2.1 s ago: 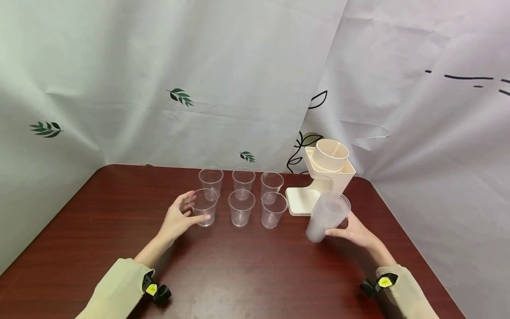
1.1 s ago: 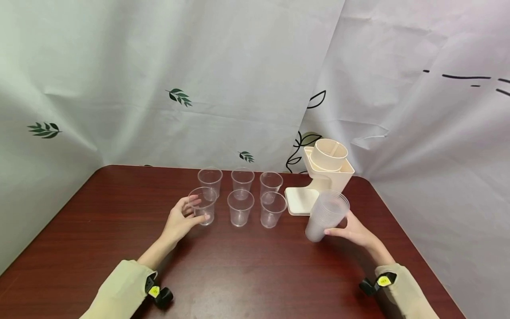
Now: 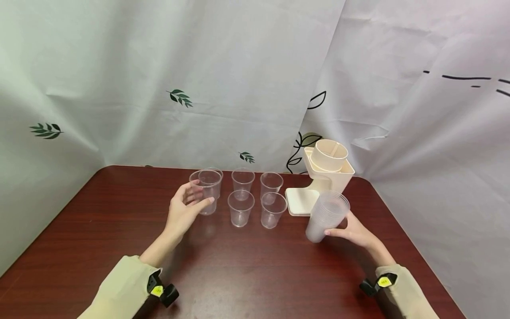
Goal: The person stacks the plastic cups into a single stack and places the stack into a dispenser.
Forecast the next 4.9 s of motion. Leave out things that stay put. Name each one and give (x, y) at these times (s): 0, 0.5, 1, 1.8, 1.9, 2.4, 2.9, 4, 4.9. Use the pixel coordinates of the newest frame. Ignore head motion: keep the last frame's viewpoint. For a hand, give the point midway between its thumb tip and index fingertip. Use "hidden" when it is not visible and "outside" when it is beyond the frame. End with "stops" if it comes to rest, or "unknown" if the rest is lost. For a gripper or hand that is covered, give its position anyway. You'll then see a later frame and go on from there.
clear plastic cup: (206, 192) (210, 183) (223, 180) (248, 181) (253, 182) (275, 188) (291, 191) (313, 190) (329, 187)
left hand: (201, 191) (206, 182) (218, 180) (244, 181) (248, 182) (271, 189) (287, 191) (311, 182) (326, 179)

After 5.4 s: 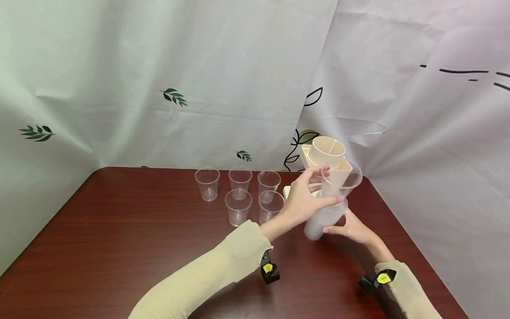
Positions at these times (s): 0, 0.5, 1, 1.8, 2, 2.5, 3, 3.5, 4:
clear plastic cup: (338, 185) (340, 190) (339, 193) (334, 201) (334, 201) (331, 206) stops
left hand: (334, 183) (337, 186) (336, 188) (329, 196) (330, 197) (330, 198) (330, 196) stops

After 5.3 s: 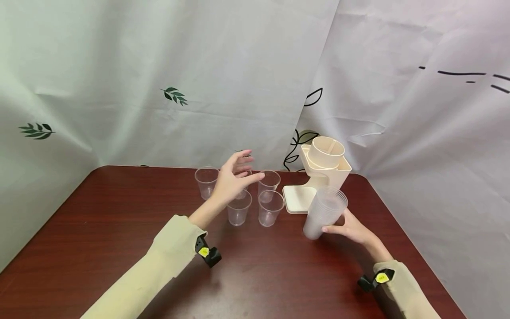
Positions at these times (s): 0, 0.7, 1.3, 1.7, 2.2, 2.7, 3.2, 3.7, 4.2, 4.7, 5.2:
clear plastic cup: (206, 183) (206, 183) (206, 183) (206, 183) (207, 183) (209, 184) (206, 183) (205, 179) (210, 173) (221, 168) (237, 166)
left hand: (253, 162) (213, 159) (195, 165) (196, 170) (200, 178) (202, 179) (200, 179) (200, 173) (205, 165) (216, 160) (234, 158)

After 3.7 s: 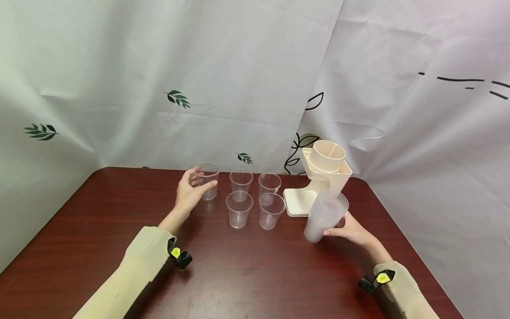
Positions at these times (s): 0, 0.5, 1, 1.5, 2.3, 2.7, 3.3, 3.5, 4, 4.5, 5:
clear plastic cup: (207, 181) (213, 175) (223, 170) (239, 168) (271, 170) (284, 171) (303, 171) (310, 172) (325, 176) (334, 181) (338, 188)
left hand: (201, 175) (207, 167) (218, 162) (236, 160) (268, 163) (280, 164) (302, 165) (308, 165) (323, 168) (332, 174) (335, 178)

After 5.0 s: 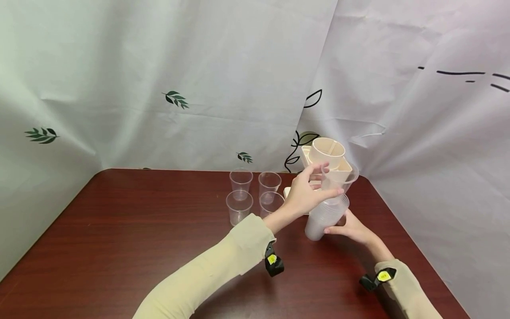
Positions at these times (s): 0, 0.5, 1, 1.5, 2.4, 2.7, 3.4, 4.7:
clear plastic cup: (337, 185) (335, 193) (333, 201) (331, 205) (331, 207) hidden hidden hidden
left hand: (333, 176) (333, 185) (332, 193) (333, 194) (319, 192) (303, 190) (258, 189) (229, 204)

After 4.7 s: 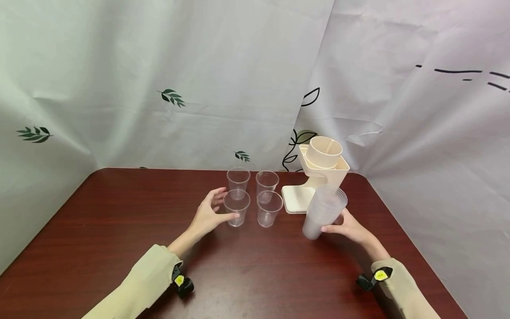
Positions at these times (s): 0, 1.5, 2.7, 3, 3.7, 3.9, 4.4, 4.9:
clear plastic cup: (237, 208) (236, 208) (245, 189) (253, 187) (269, 182) (275, 180) (288, 176) (301, 173)
left hand: (226, 203) (232, 206) (242, 186) (248, 185) (265, 178) (269, 177) (283, 174) (296, 172)

